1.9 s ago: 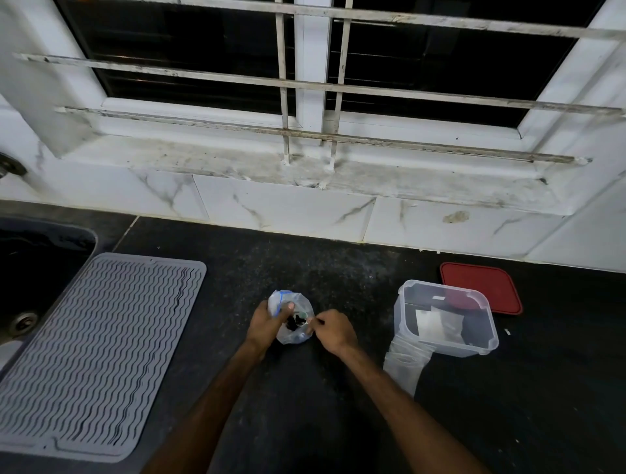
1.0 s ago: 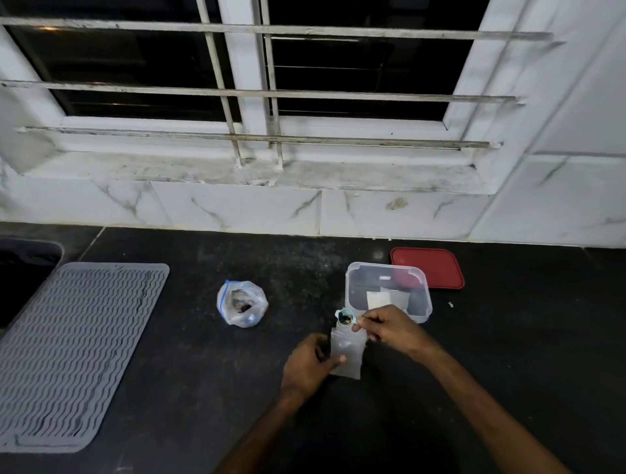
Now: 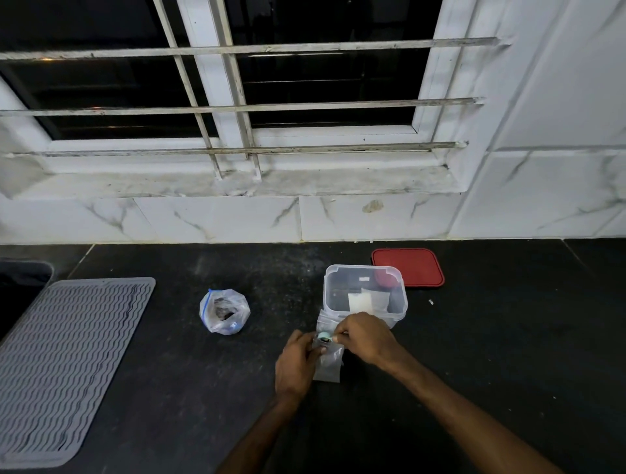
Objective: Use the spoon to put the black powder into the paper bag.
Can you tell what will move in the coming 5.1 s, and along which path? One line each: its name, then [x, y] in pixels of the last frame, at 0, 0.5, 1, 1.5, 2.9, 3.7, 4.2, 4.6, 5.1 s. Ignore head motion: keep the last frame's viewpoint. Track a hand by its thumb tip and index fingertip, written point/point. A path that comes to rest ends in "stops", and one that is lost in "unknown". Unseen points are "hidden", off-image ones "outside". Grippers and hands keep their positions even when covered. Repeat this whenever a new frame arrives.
small light-blue measuring spoon: [332, 338] [331, 334] [336, 329] [334, 341] [339, 334] [340, 333] [346, 322] [327, 313] [306, 317]
small clear zip pouch: [328, 361] [326, 359] [325, 361] [324, 372] [323, 354] [323, 354] [320, 350] [315, 353] [308, 352]
left hand: [324, 346]/[324, 338] [324, 349]/[327, 331] [318, 348]/[321, 330] [317, 350]/[321, 342] [316, 338]/[317, 335] [316, 337]/[317, 336] [315, 348]/[317, 338] [327, 399]/[335, 398] [326, 382]/[333, 358]
right hand: [331, 334]/[334, 335] [332, 332]/[332, 330] [338, 326]/[339, 325] [335, 343]/[334, 341] [345, 339]/[340, 333] [347, 336]/[342, 331] [353, 324]/[346, 329] [334, 316]/[328, 319] [314, 321]/[307, 320]

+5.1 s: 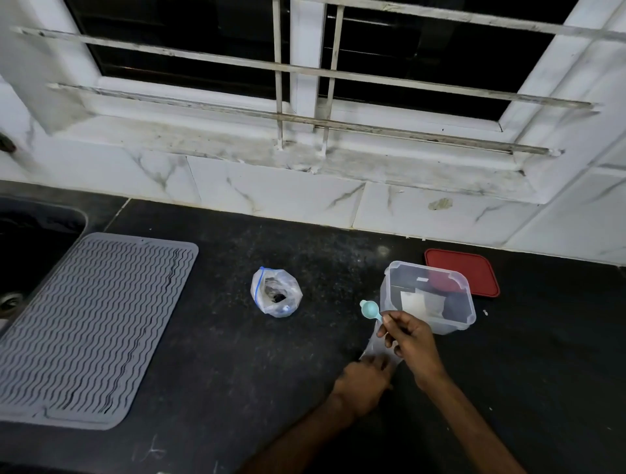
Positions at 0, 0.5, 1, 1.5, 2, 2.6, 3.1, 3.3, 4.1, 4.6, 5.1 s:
small light-blue measuring spoon: [377, 315] [357, 314] [286, 286] [281, 289] [284, 298] [285, 308] [282, 311] [287, 309] [306, 299] [425, 328] [411, 339]
blue-striped zip bag of black powder: [276, 292] [276, 292] [277, 292] [275, 292] [280, 299] [282, 303] [279, 305] stops
small clear zip pouch: [380, 353] [369, 356] [377, 342] [377, 342] [377, 342] [377, 342] [377, 342] [377, 342] [377, 342] [389, 357] [395, 364]
left hand: [384, 382]/[391, 358] [352, 356]/[352, 350] [269, 289]/[273, 288] [267, 287]/[249, 280] [266, 301]/[261, 297] [279, 293]/[269, 301] [278, 311]/[264, 297] [272, 306]/[262, 300] [266, 292]/[249, 279] [387, 343]/[393, 329] [393, 346]/[391, 343]
right hand: [385, 320]/[378, 318] [365, 319]/[359, 319] [290, 284]/[290, 287] [288, 291]/[291, 287] [287, 307]/[289, 313] [288, 316]/[293, 327] [286, 315]/[288, 330] [293, 311]/[293, 325] [310, 300]/[306, 307] [430, 333]/[427, 340] [416, 343]/[417, 353]

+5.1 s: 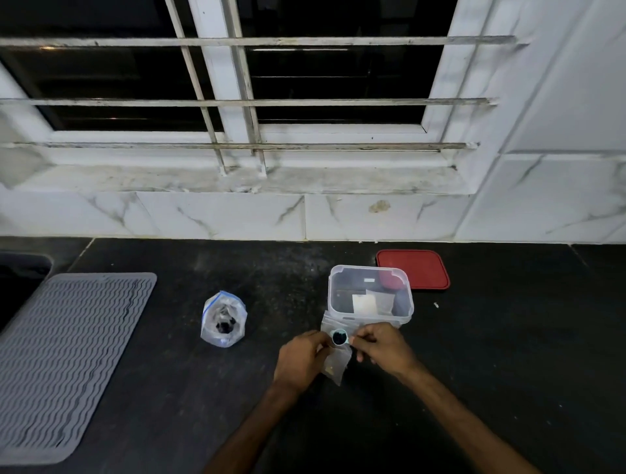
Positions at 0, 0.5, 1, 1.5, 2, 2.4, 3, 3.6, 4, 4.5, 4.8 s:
small light-blue measuring spoon: [346, 338] [350, 342] [356, 331] [358, 329] [238, 325] [230, 321] [235, 322] [236, 322] [237, 320] [302, 305] [355, 327]
blue-striped zip bag of black powder: [223, 320] [223, 320] [223, 320] [223, 320] [223, 320] [228, 319] [236, 316] [233, 317] [232, 320] [227, 320] [227, 320]
left hand: [332, 348]/[331, 345] [331, 353]/[337, 351] [338, 352]/[345, 347] [336, 357]/[343, 333] [212, 333]/[194, 347] [223, 333]/[208, 337] [227, 328]/[215, 322] [224, 326]/[213, 331] [225, 328]/[211, 334] [293, 345]/[295, 329] [331, 348]/[336, 333]
right hand: [351, 341]/[353, 351] [354, 342]/[353, 343] [359, 338]/[359, 337] [365, 330]/[362, 331] [245, 323]/[247, 325] [244, 321]/[244, 318] [243, 325]/[244, 341] [243, 318]/[248, 320] [247, 323]/[244, 328] [312, 308]/[309, 311] [361, 329]/[359, 331]

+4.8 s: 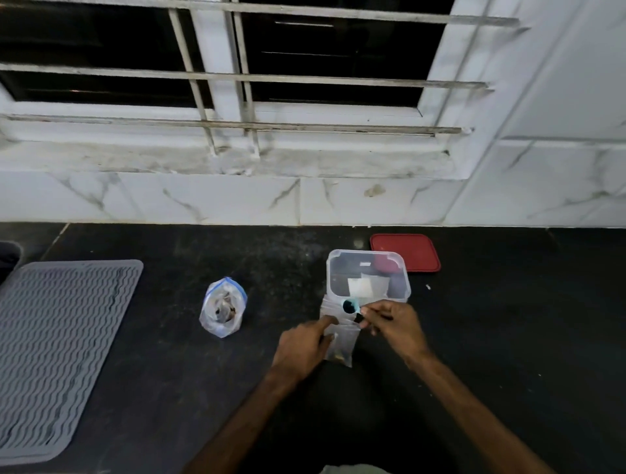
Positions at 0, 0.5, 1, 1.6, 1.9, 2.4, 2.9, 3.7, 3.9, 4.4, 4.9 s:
small light-blue measuring spoon: [357, 310] [376, 319] [373, 327] [355, 320] [358, 323] [356, 316] [377, 331] [415, 340] stops
small clear zip pouch: [341, 345] [340, 345] [337, 347] [331, 342] [329, 343] [328, 341] [324, 339] [332, 336] [333, 331] stops
left hand: [333, 332]/[337, 316] [332, 332]/[332, 326] [334, 338]/[334, 331] [323, 337]/[330, 329] [328, 335]/[329, 330] [326, 336]/[328, 333] [323, 333]/[323, 330] [331, 325]/[323, 312] [327, 328]/[323, 321] [320, 319]/[320, 321] [325, 316]/[328, 312]
right hand: [362, 312]/[361, 313] [359, 319]/[359, 321] [355, 328]/[355, 330] [347, 327]/[345, 320] [348, 328]/[346, 322] [350, 322]/[348, 320] [372, 333]/[370, 335] [331, 327]/[333, 323] [337, 319]/[340, 321] [333, 321]/[331, 313] [334, 315]/[338, 318]

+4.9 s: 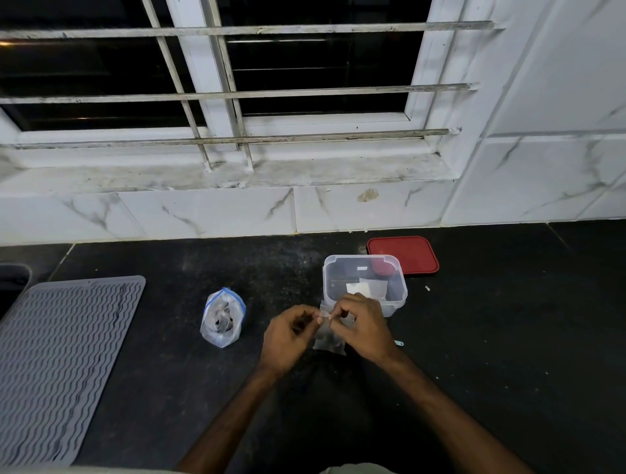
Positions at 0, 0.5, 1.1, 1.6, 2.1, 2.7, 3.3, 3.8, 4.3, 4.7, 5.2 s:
small clear zip pouch: [330, 334] [330, 334] [330, 334] [334, 343] [331, 348] stops
small clear zip pouch: [374, 288] [374, 288] [374, 288] [374, 288] [367, 282] [360, 275] [326, 302] [294, 317] [309, 320] stops
left hand: [320, 322]/[324, 317] [319, 322]/[321, 319] [326, 324]/[324, 314] [331, 327]/[326, 327] [324, 311]/[316, 302] [314, 303]/[311, 300] [316, 306]/[306, 313] [295, 297]/[284, 308] [305, 302]/[294, 313] [307, 306]/[303, 307] [299, 297]/[288, 301]
right hand: [330, 320]/[334, 323] [324, 319]/[328, 321] [337, 324]/[343, 326] [338, 335]/[344, 333] [372, 300]/[368, 296] [361, 277]/[366, 283] [336, 294]/[334, 284] [310, 313]/[295, 312] [316, 316]/[311, 311] [317, 316]/[306, 308] [337, 322]/[317, 323]

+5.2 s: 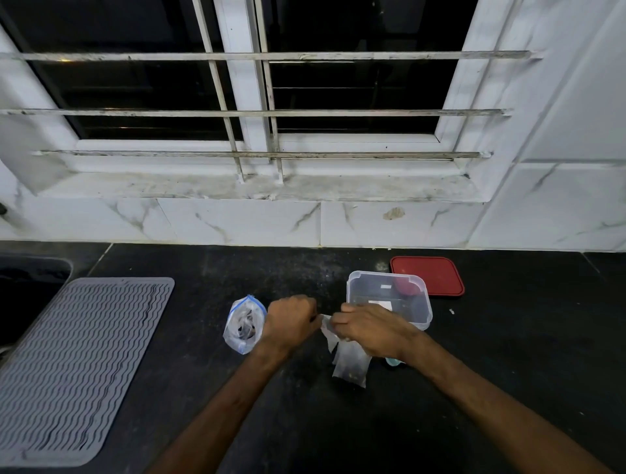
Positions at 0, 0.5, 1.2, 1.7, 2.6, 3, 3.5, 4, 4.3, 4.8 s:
small light-blue measuring spoon: [394, 363] [394, 363] [394, 363] [394, 363] [394, 363] [394, 363] [401, 363] [338, 315] [275, 318] [253, 310]
small clear zip pouch: [330, 332] [331, 328] [338, 327] [339, 383] [356, 376] [355, 373] [348, 373] stops
left hand: [324, 310]/[312, 313] [335, 299]/[324, 303] [333, 322]/[320, 337] [335, 374]/[322, 385] [352, 372]/[348, 399] [357, 369]/[352, 398] [261, 351]/[248, 362] [249, 328]/[234, 341] [247, 337]/[233, 336] [234, 332]/[221, 329]
right hand: [360, 338]/[341, 338] [335, 347]/[335, 330] [336, 339]/[336, 332] [348, 403]/[335, 378] [371, 373]/[361, 371] [398, 354]/[392, 345] [410, 367]/[410, 366] [337, 326]/[330, 327] [244, 335]/[260, 330] [249, 326]/[260, 316]

